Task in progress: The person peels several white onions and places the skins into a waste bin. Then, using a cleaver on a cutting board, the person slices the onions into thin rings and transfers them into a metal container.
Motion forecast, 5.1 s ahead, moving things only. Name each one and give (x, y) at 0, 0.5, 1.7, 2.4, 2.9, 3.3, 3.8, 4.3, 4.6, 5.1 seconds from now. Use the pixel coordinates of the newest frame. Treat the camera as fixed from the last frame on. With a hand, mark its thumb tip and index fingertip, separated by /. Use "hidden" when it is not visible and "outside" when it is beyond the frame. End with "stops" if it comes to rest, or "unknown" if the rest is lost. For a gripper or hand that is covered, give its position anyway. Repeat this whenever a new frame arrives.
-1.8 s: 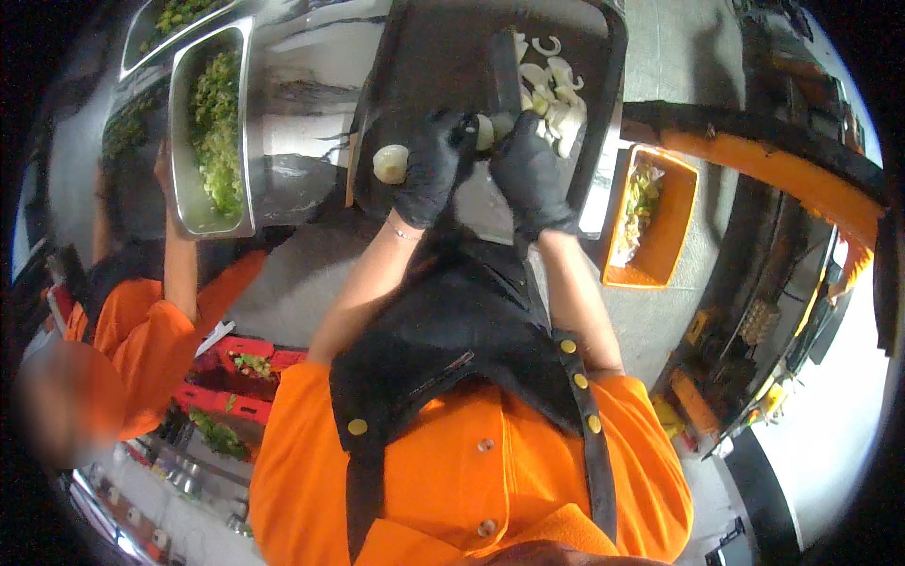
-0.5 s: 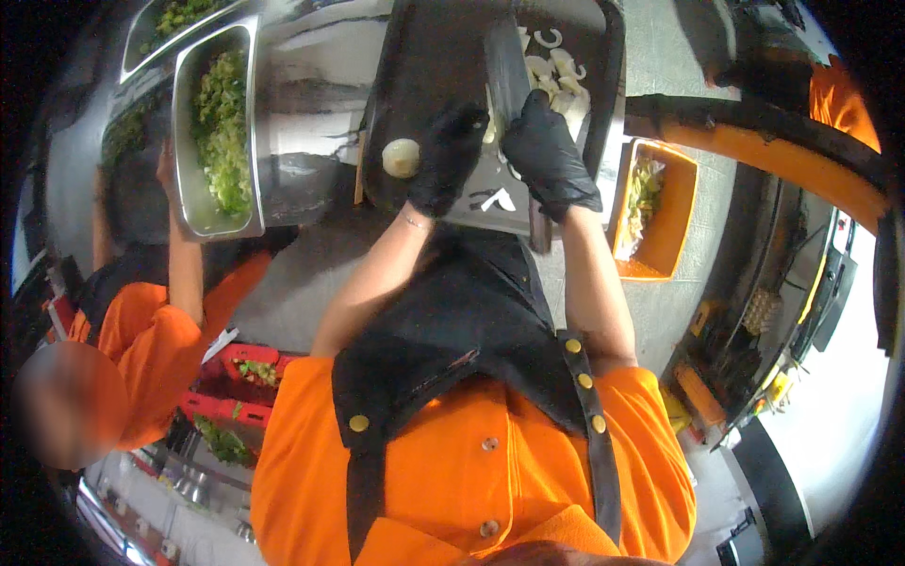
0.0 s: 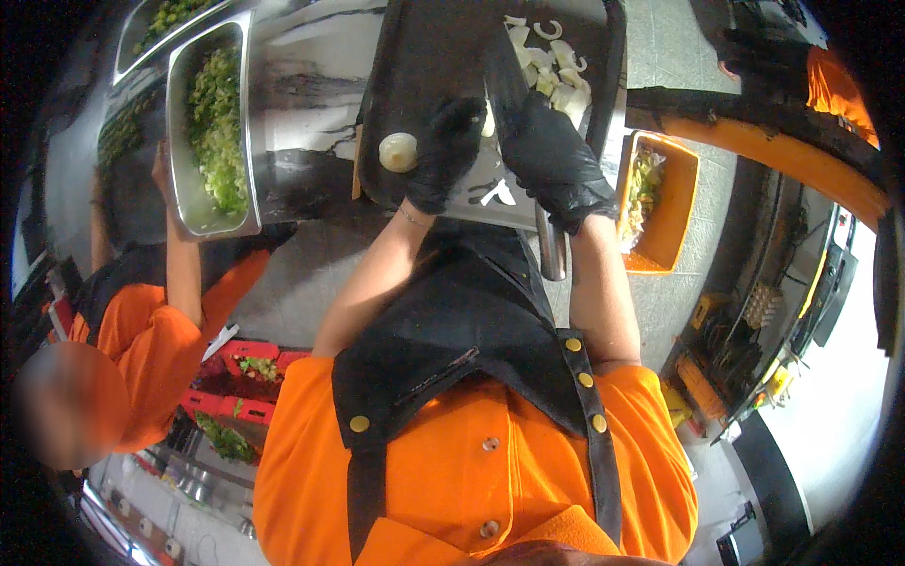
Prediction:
steel cleaver: (506, 96) (495, 72) (499, 87) (487, 64) (475, 79) (477, 56) (483, 88) (470, 95) (468, 90) (525, 57)
peeled white onion half: (482, 122) (468, 102) (461, 118) (468, 118) (468, 122) (466, 117) (460, 119) (465, 121) (465, 121) (469, 109)
left hand: (477, 123)/(484, 111) (473, 125)/(476, 107) (465, 117)/(452, 94) (466, 133)/(466, 118) (462, 132)/(470, 115) (460, 119)/(465, 103) (395, 143)/(429, 111) (444, 155)/(445, 122) (440, 157)/(445, 125) (466, 139)/(456, 110)
right hand: (516, 133)/(516, 113) (488, 120)/(504, 109) (513, 137)/(521, 119) (488, 125)/(491, 104) (478, 135)/(489, 113) (474, 108)/(491, 90) (495, 127)/(512, 113) (488, 140)/(497, 124) (486, 141)/(494, 119) (535, 107)/(546, 85)

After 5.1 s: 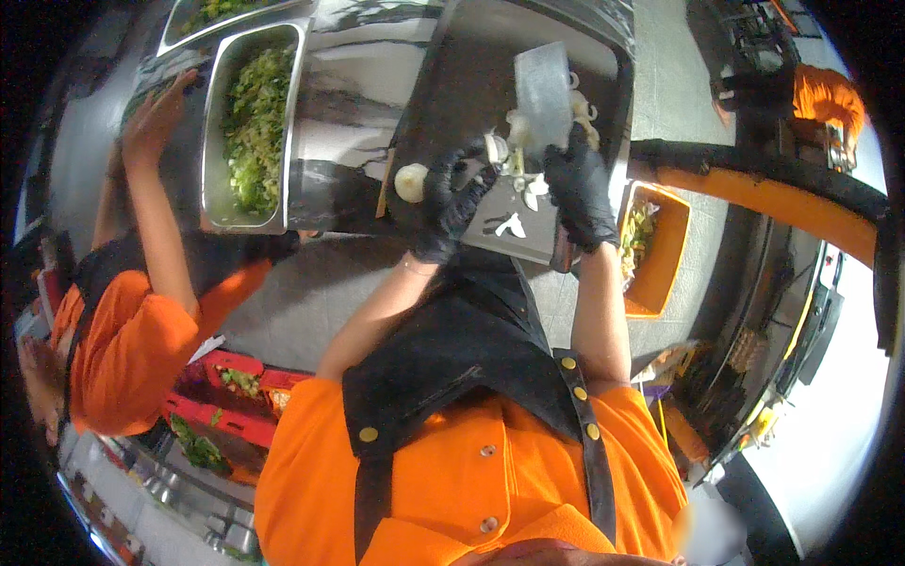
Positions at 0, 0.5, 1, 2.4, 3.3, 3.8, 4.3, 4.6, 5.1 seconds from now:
steel cleaver: (544, 105) (595, 123) (582, 109) (510, 116) (521, 109) (523, 129) (514, 132) (516, 108) (512, 142)
peeled white onion half: (412, 183) (412, 183) (412, 183) (412, 183) (416, 177) (455, 163) (493, 148) (495, 150) (484, 154)
pile of white onion slices: (549, 139) (551, 137) (573, 132) stops
left hand: (489, 174)/(482, 147) (536, 165)/(540, 154) (511, 175)/(512, 151) (482, 146)/(482, 142) (430, 173)/(429, 155) (452, 164)/(447, 147) (493, 143)/(494, 134) (503, 161)/(494, 136) (487, 159)/(489, 142)
right hand: (549, 150)/(560, 132) (594, 163)/(601, 144) (576, 156)/(587, 142) (502, 173)/(515, 154) (526, 150)/(537, 133) (530, 174)/(540, 162) (512, 186)/(521, 169) (517, 150)/(530, 137) (516, 181)/(531, 171)

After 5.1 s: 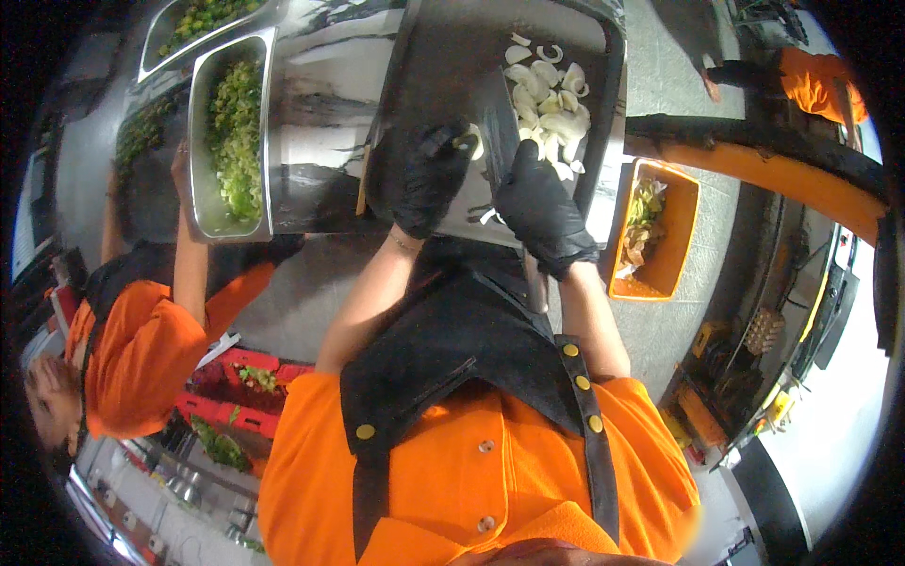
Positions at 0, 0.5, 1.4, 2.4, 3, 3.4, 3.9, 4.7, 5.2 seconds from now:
steel cleaver: (496, 127) (498, 91) (489, 111) (481, 109) (584, 82) (472, 142) (505, 100) (482, 87) (480, 98)
peeled white onion half: (468, 141) (472, 138) (468, 143) (471, 147) (439, 98) (415, 64) (450, 144) (467, 138) (466, 142)
pile of white onion slices: (549, 108) (549, 108) (549, 108) (549, 108) (524, 121) (547, 108) stops
left hand: (471, 146)/(473, 129) (464, 142)/(466, 127) (469, 149)/(463, 134) (471, 143)/(475, 132) (512, 120)/(517, 96) (439, 79)/(430, 54) (445, 159)/(441, 124) (458, 153)/(458, 137) (453, 154)/(460, 142)
right hand: (503, 167)/(519, 156) (487, 143)/(500, 126) (497, 168)/(513, 148) (475, 157)/(484, 138) (574, 127)/(585, 105) (468, 185)/(477, 169) (515, 154)/(523, 138) (477, 147)/(490, 125) (472, 156)/(486, 141)

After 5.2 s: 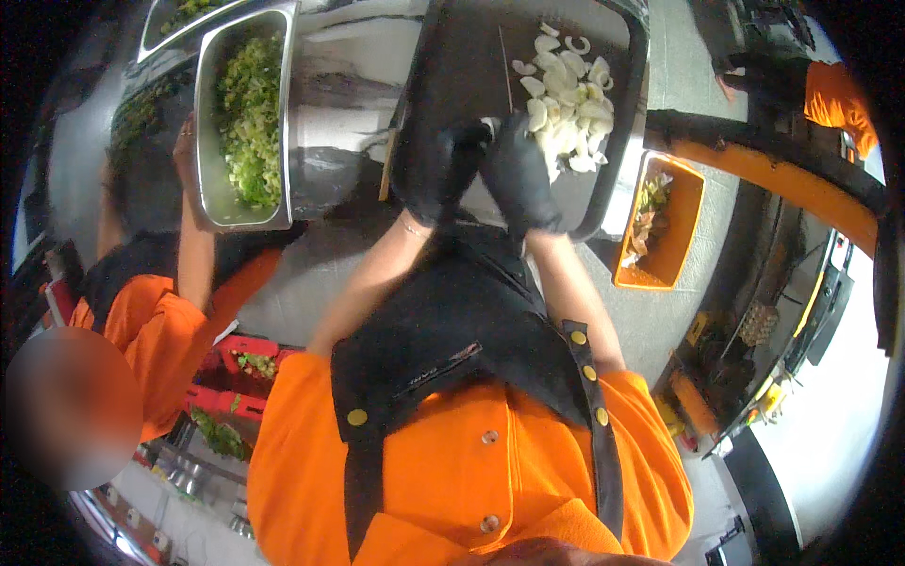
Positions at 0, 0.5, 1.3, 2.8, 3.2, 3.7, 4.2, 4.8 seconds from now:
steel cleaver: (506, 88) (505, 79) (576, 93) (614, 86) (608, 127) (585, 117) (609, 125) (594, 103)
pile of white onion slices: (568, 105) (568, 105) (543, 99) (551, 139) (528, 128) (532, 130) (531, 129) (517, 115)
left hand: (476, 142)/(483, 131) (469, 124)/(462, 95) (498, 147)/(509, 98) (563, 88)/(566, 62) (588, 44)/(587, 27) (569, 89)/(576, 76) (589, 87)/(601, 77) (561, 122)/(562, 104)
right hand: (498, 145)/(511, 131) (507, 116)/(524, 101) (577, 144)/(594, 111) (615, 121)/(627, 103) (590, 176)/(615, 149) (558, 169)/(582, 149) (591, 175)/(616, 155) (571, 157)/(585, 145)

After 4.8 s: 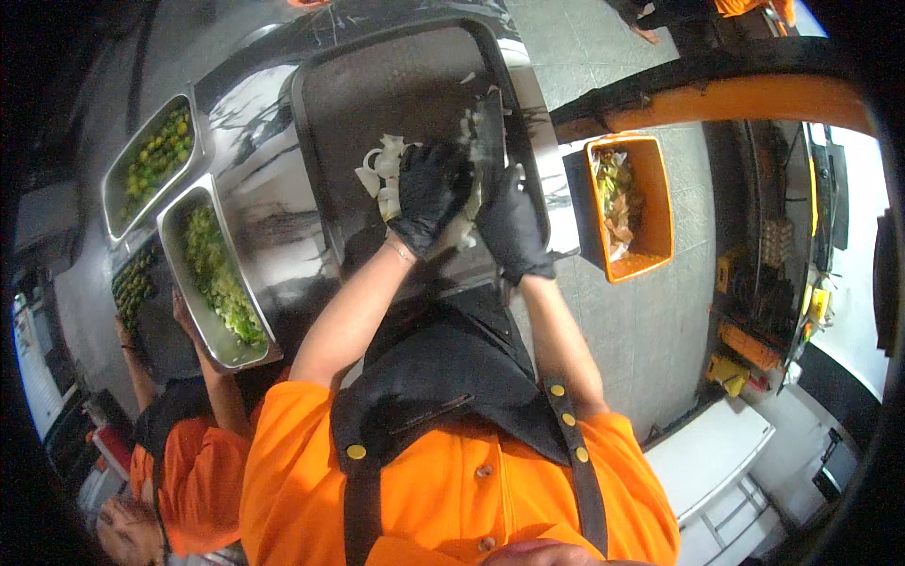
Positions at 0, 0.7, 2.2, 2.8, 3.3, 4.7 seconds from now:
steel cleaver: (491, 141) (483, 166) (505, 142) (509, 133) (492, 139) (464, 140)
left hand: (470, 174)/(465, 155) (454, 163)/(449, 146) (486, 162)/(484, 137) (488, 157)/(487, 127) (464, 177)/(466, 156) (446, 177)/(438, 158)
right hand: (491, 203)/(500, 185) (502, 215)/(507, 183) (516, 198)/(525, 169) (523, 168)/(533, 158) (512, 178)/(515, 145) (495, 170)/(496, 143)

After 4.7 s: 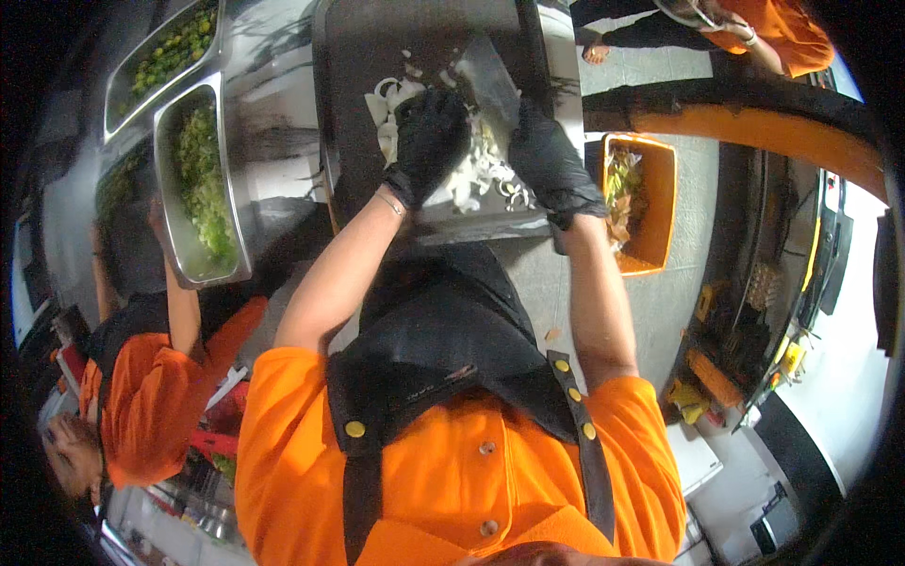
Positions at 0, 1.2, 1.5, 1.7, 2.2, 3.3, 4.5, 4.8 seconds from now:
steel cleaver: (492, 91) (478, 80) (480, 84) (514, 69) (517, 76) (483, 59) (463, 135) (457, 134)
pile of white onion slices: (450, 147) (449, 142) (445, 144) (455, 140) (453, 145) (446, 140) (450, 126) (453, 126)
left hand: (463, 124)/(459, 104) (471, 96)/(476, 83) (463, 98)/(467, 80) (451, 83)/(464, 60) (463, 100)/(480, 77) (456, 103)/(464, 77) (438, 140)/(433, 121) (437, 137)/(432, 118)
right hand: (517, 127)/(524, 102) (491, 135)/(508, 103) (502, 137)/(511, 107) (532, 120)/(538, 97) (538, 122)/(540, 99) (499, 114)/(502, 82) (471, 188)/(479, 165) (451, 178)/(463, 159)

